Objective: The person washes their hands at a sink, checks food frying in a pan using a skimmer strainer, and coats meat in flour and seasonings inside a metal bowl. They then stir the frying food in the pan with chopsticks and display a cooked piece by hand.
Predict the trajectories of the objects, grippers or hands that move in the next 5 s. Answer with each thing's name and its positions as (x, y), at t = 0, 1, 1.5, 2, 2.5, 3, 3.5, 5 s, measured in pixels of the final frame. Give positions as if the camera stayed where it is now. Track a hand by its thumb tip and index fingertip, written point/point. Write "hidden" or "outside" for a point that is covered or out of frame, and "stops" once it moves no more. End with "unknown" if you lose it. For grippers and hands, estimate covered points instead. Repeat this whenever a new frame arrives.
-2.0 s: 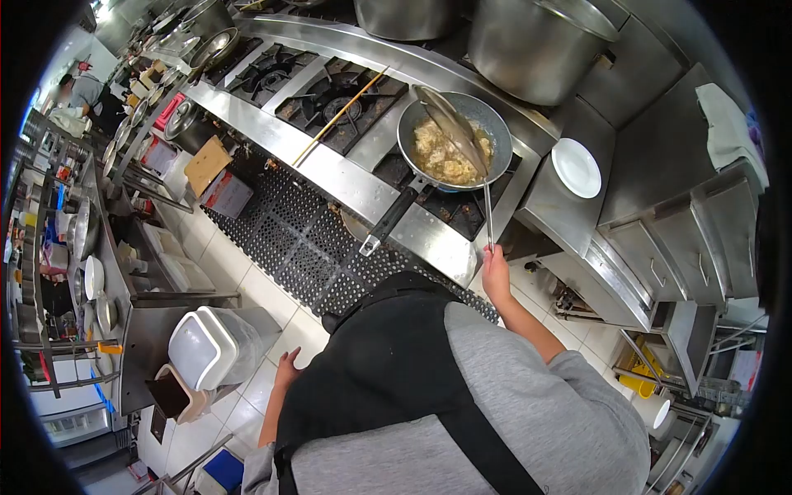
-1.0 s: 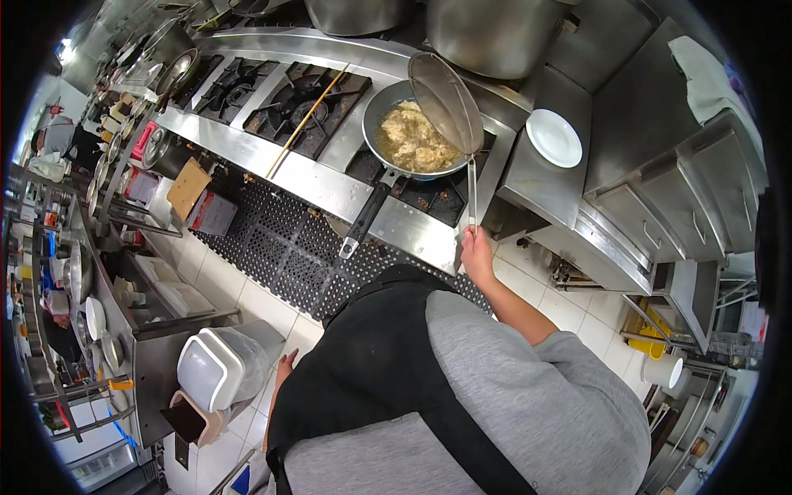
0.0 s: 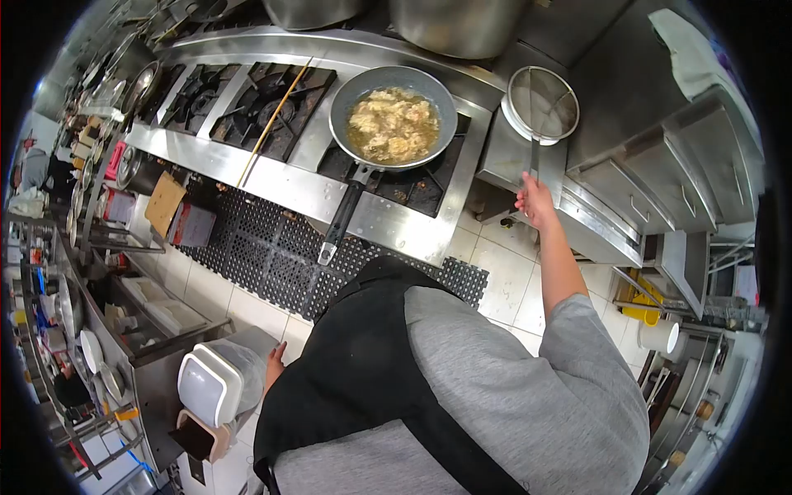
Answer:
metal mesh skimmer strainer: (542, 109) (140, 196) hidden hidden hidden hidden hidden hidden
large metal bowl of floured meat: (68, 307) (68, 307) (68, 307) (68, 307) (73, 308) (69, 247) (69, 213) (65, 216)
small metal spoon: hidden hidden hidden hidden hidden (93, 146) (62, 173) (62, 198)
left hand: (299, 364)/(284, 344) (219, 387)/(216, 380) (174, 335)/(173, 333) (71, 311)/(86, 311) (82, 309)/(85, 308) (73, 256)/(76, 257) (71, 231)/(76, 231) (70, 233)/(75, 230)
right hand: (526, 174)/(522, 181) (141, 189)/(147, 187) (108, 214)/(110, 207) (96, 202)/(102, 198) (92, 150)/(93, 146) (95, 139)/(97, 139) (62, 159)/(63, 160) (61, 182)/(61, 183)

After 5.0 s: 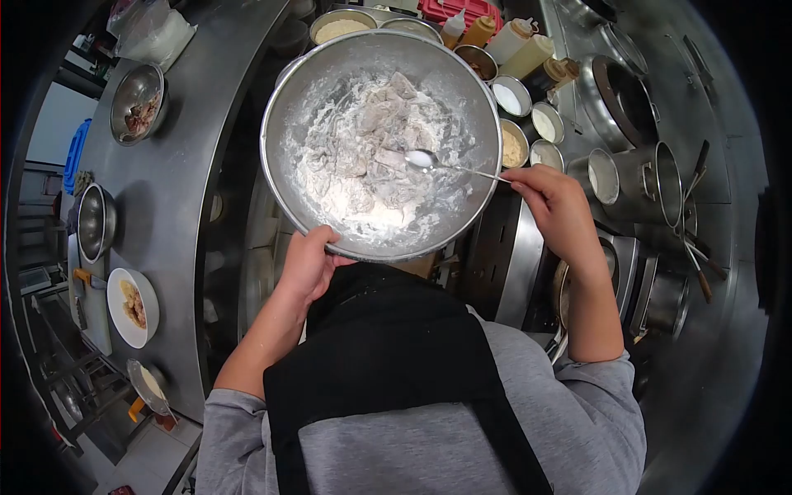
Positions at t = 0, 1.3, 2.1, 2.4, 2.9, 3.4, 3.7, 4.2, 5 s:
large metal bowl of floured meat: (381, 146) (293, 158) (272, 123) (255, 108) (256, 109) (278, 164) (256, 128) (256, 161) (248, 159)
left hand: (334, 232)/(343, 212) (278, 251)/(283, 229) (237, 247)/(237, 216) (220, 208)/(233, 192) (215, 228)/(219, 196) (236, 257)/(232, 219) (220, 236)/(222, 206) (215, 260)/(220, 231) (210, 264)/(209, 232)
right hand: (519, 184)/(511, 174) (396, 152)/(385, 124) (401, 130)/(393, 89) (370, 105)/(360, 76) (380, 99)/(366, 65) (382, 143)/(369, 102) (367, 119)/(355, 84) (362, 133)/(351, 97) (351, 135)/(336, 96)

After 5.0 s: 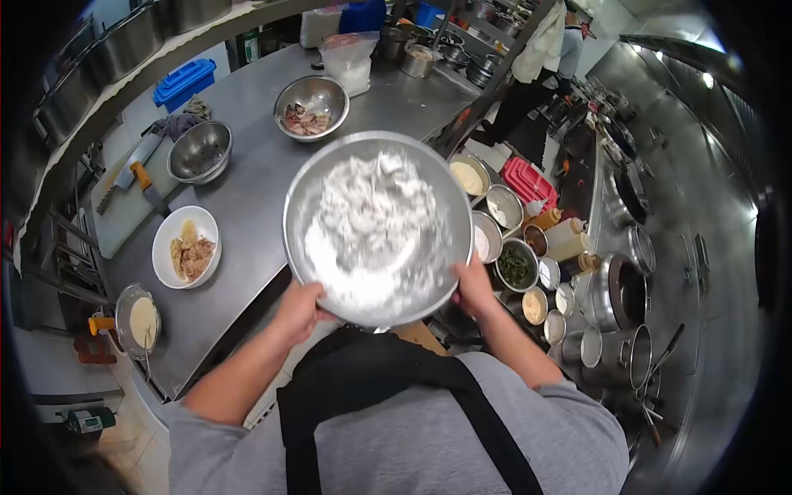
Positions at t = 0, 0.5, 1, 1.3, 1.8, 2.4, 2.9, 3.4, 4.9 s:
large metal bowl of floured meat: (379, 229) (348, 226) (306, 215) (277, 189) stops
left hand: (325, 275)/(327, 255) (294, 268)/(304, 259) (258, 258)/(266, 246) (252, 272)/(247, 266) (221, 316)/(218, 296) (218, 311)/(202, 284) (241, 352)/(248, 340) (236, 406)/(246, 402) (223, 424)/(235, 421)
right hand: (454, 256)/(454, 227) (419, 252)/(423, 224) (371, 235)/(374, 218) (382, 287)/(388, 275) (389, 410)/(392, 402) (350, 485)/(358, 480) outside outside outside

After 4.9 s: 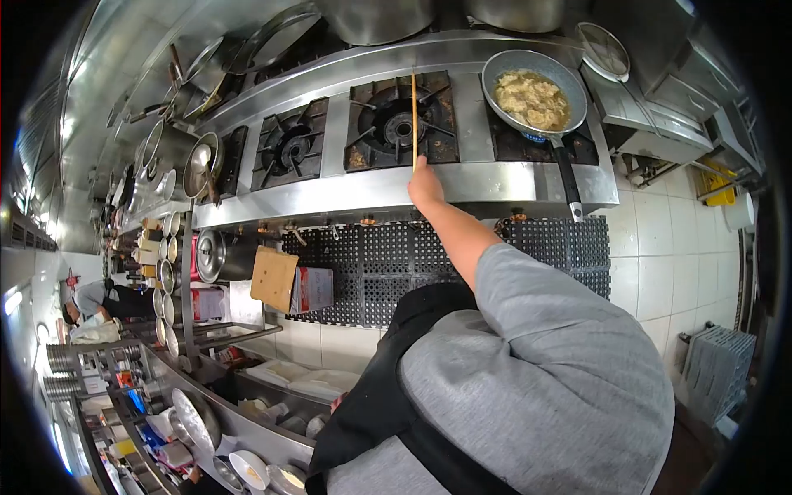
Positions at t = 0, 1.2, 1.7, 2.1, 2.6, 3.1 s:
long wooden chopsticks: (415, 121) (592, 104) (597, 107) (620, 116) (623, 137) (600, 127)
left hand: (355, 395)/(344, 386) (409, 366)/(395, 355) unknown
right hand: (412, 179)/(423, 164) (641, 143)/(633, 131) (643, 139)/(635, 131) (669, 151)/(662, 143) (672, 161)/(666, 153) (645, 146)/(635, 139)

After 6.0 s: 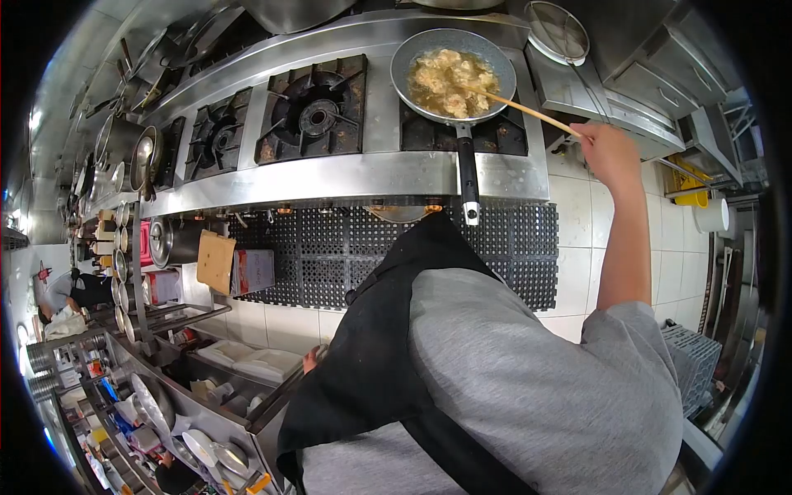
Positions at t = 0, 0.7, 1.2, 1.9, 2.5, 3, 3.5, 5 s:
long wooden chopsticks: (530, 111) (516, 126) (533, 92) (546, 121) (542, 109) (533, 93) (520, 108) (519, 115)
right hand: (588, 137)/(580, 125) (571, 154)/(561, 140) (599, 136)/(592, 124) (615, 153)/(606, 140) (604, 142)/(594, 130) (595, 135)/(585, 120) (579, 139)/(569, 125) (583, 142)/(572, 129)

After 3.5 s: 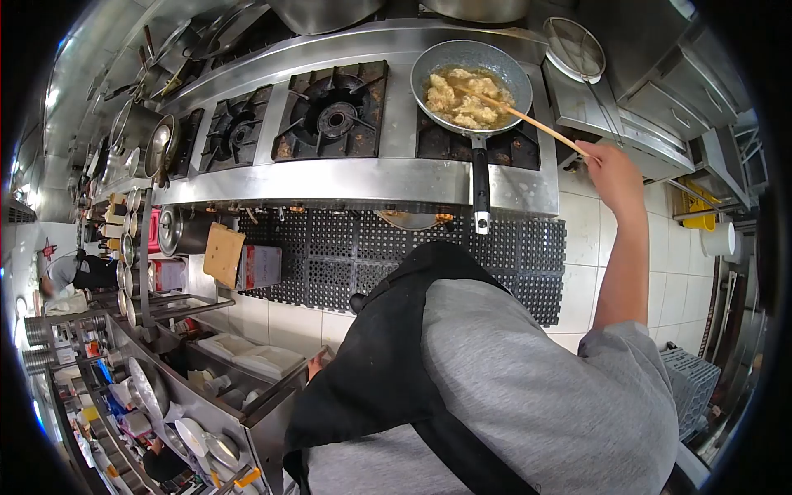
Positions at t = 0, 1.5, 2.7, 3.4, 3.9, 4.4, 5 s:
long wooden chopsticks: (535, 123) (534, 129) (536, 98) (519, 112) (532, 111) (556, 112) (542, 104)
right hand: (590, 155)/(581, 142) (593, 158)/(584, 145) (593, 151)/(586, 137) (582, 153)/(572, 140) (586, 151)/(576, 138) (621, 147)/(612, 134) (603, 147)/(593, 133)

